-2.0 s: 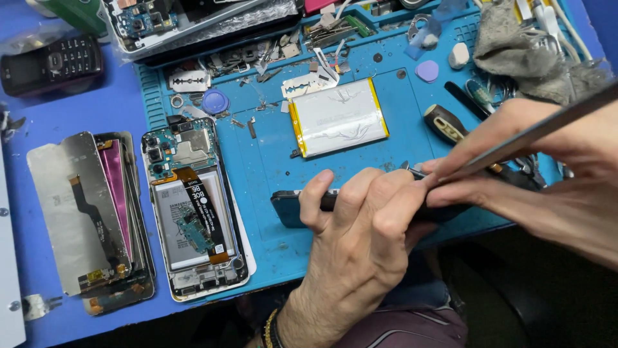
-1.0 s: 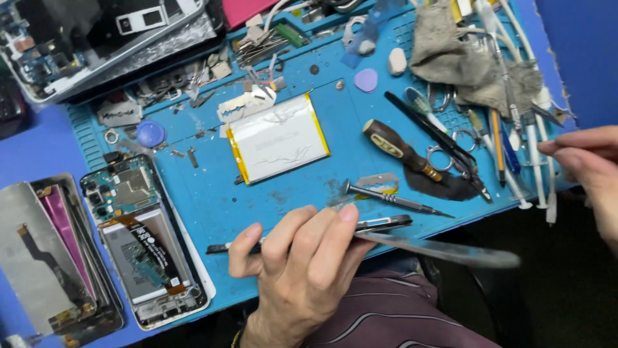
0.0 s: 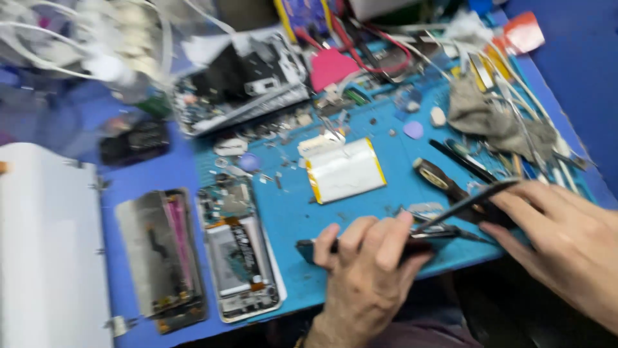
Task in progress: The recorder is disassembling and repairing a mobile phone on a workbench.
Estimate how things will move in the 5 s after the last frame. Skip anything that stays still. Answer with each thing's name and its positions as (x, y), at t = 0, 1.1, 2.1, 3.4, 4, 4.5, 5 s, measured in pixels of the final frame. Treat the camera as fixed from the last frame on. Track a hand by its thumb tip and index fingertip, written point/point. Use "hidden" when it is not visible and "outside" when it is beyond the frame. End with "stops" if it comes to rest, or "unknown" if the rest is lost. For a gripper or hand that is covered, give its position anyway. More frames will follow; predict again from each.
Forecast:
black smartphone with cracked screen: (377, 244) (370, 243) (375, 242) (353, 222) (354, 224) (352, 225) (358, 229)
long flat metal pry tool: (464, 204) (454, 174) (459, 182) (471, 210) (471, 211) (471, 210) (484, 209)
thin black plastic pry card: hidden hidden hidden (447, 241) (436, 238) (427, 236) hidden
left hand: (425, 247)/(408, 218) (416, 252)/(395, 211) (421, 249)/(401, 214) (393, 207)/(381, 195) (395, 211)/(379, 197) (394, 209)/(380, 197) (398, 212)/(386, 204)
right hand: (492, 227)/(490, 198) (492, 229)/(495, 226) (503, 219)/(478, 184) (475, 274)/(452, 239) (451, 275)/(421, 236) (438, 245)/(419, 221) (440, 249)/(417, 212)

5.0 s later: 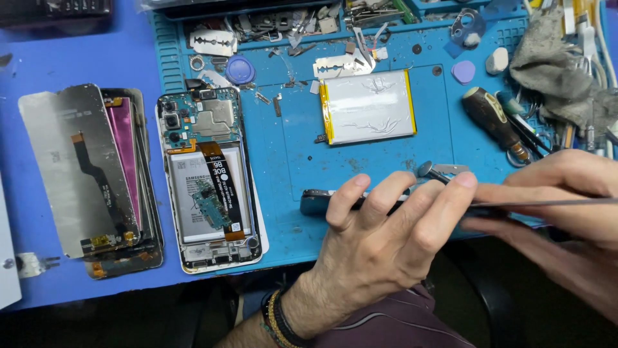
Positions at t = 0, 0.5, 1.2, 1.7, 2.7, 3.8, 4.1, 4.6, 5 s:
black smartphone with cracked screen: (401, 204) (405, 210) (436, 233) (435, 229) (393, 244) (400, 156) (404, 163) (385, 179) (390, 179)
long flat metal pry tool: (548, 203) (565, 167) (530, 167) (502, 192) (517, 163) stops
thin black plastic pry card: hidden hidden hidden outside hidden (453, 181) (467, 202) (446, 202) (444, 207)
left hand: (453, 191)/(465, 183) (460, 208)/(469, 183) (483, 245)/(495, 220) (483, 245)/(495, 219) (466, 266)/(464, 262) (316, 146)/(475, 158) (333, 145)/(465, 142) (311, 141)/(445, 159) (320, 136)/(442, 162)
right hand: (485, 240)/(472, 193) (507, 223)/(490, 201) (533, 231)/(534, 210) outside (485, 238)/(465, 212) (437, 191)/(436, 166) (440, 203)/(439, 197) (430, 207)/(418, 191) (425, 211)/(415, 222)

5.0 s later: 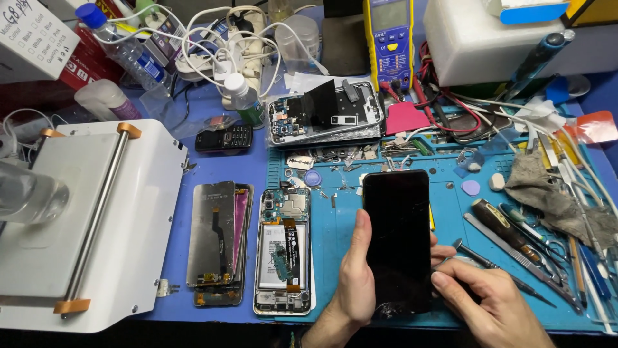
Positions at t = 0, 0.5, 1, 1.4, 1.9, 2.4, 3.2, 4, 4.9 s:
left hand: (354, 213)/(434, 236) (361, 216)/(439, 244) (356, 219)/(432, 235) (358, 217)/(433, 234) (362, 216)/(434, 234) (359, 218)/(431, 216) (344, 215)/(421, 213) (343, 215)/(420, 212) (354, 213)/(428, 215)
right hand: (438, 282)/(432, 293) (445, 287)/(446, 306) (447, 290)/(435, 264) (444, 293)/(436, 281) (449, 289)/(436, 274) (442, 287)/(430, 275) (438, 279)/(430, 255) (438, 288)/(426, 277) (434, 290)/(416, 260)

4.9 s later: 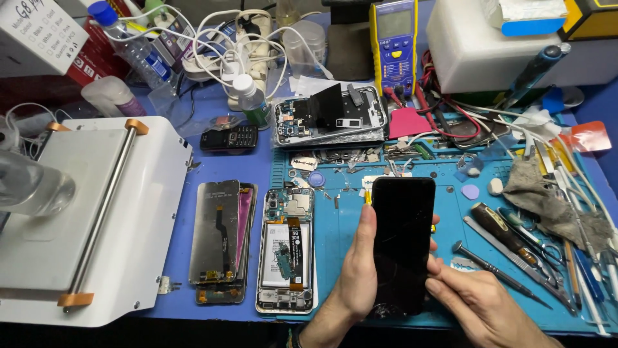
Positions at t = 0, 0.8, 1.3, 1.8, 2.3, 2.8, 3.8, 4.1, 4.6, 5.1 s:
black smartphone with cracked screen: (401, 246) (395, 242) (390, 241) (390, 238) (385, 237) (384, 236) (382, 233) (393, 231) (390, 229) (387, 231)
left hand: (359, 211)/(430, 215) (351, 210)/(424, 210) (346, 209)/(421, 207) (343, 206)/(421, 202) (340, 207)/(417, 216) (347, 200)/(415, 199) (337, 206)/(405, 201) (349, 195)/(415, 200) (348, 194)/(418, 194) (342, 204)/(417, 211)
right hand: (434, 291)/(416, 260) (436, 288)/(423, 261) (432, 283)/(416, 257) (436, 283)/(424, 265) (430, 280)/(426, 287) (429, 283)/(424, 290) (433, 277)/(428, 286) (436, 279)/(431, 289) (435, 281)/(430, 290) (438, 280)/(435, 294)

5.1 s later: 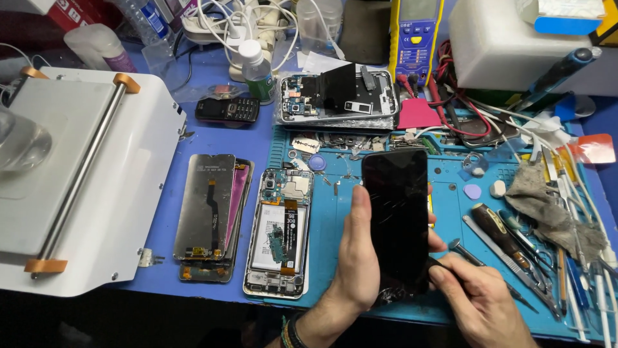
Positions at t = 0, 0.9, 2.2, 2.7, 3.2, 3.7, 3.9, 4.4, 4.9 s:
black smartphone with cracked screen: (398, 224) (385, 206) (395, 205) (395, 185) (388, 207) (392, 213) (388, 211) (397, 221) (391, 214)
thin black plastic pry card: (442, 270) (427, 256) (427, 257) (438, 244) (433, 256) (432, 254) (432, 252) hidden hidden
left hand: (354, 192)/(430, 206) (353, 177)/(404, 176) (360, 181)/(419, 211) (360, 178)/(391, 154) (344, 187)/(387, 178) (363, 196)/(426, 201) (348, 191)/(423, 191) (360, 187)/(426, 222) (348, 187)/(426, 213)
right hand: (436, 277)/(431, 290) (427, 260)/(419, 270) (421, 260)/(419, 275) (429, 253)/(427, 268) (425, 264)/(421, 276) (425, 259)/(410, 251) (425, 258)/(414, 249) (419, 280)/(416, 279) (430, 264)/(421, 261)

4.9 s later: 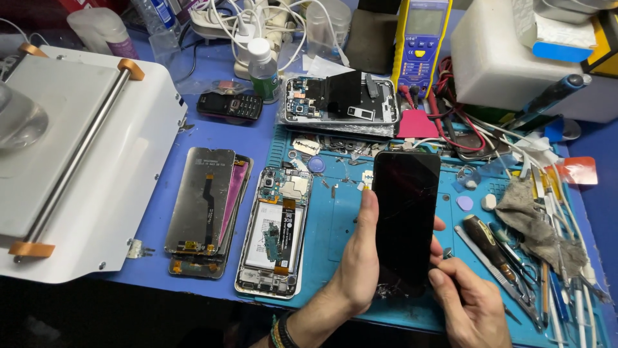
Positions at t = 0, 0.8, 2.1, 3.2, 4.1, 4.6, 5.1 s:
black smartphone with cracked screen: (404, 224) (401, 229) (402, 225) (401, 226) (397, 228) (390, 222) (397, 227)
left hand: (361, 193)/(438, 226) (359, 196)/(432, 225) (369, 191)/(434, 229) (365, 191)/(435, 222) (352, 204)/(434, 227) (347, 202)/(429, 221) (355, 208)/(430, 223)
right hand: (433, 279)/(424, 274) (432, 277)/(422, 281) (419, 284)/(412, 285) (418, 281)/(408, 278) (429, 274)/(424, 279) (428, 273)/(418, 265) (423, 278)/(417, 274)

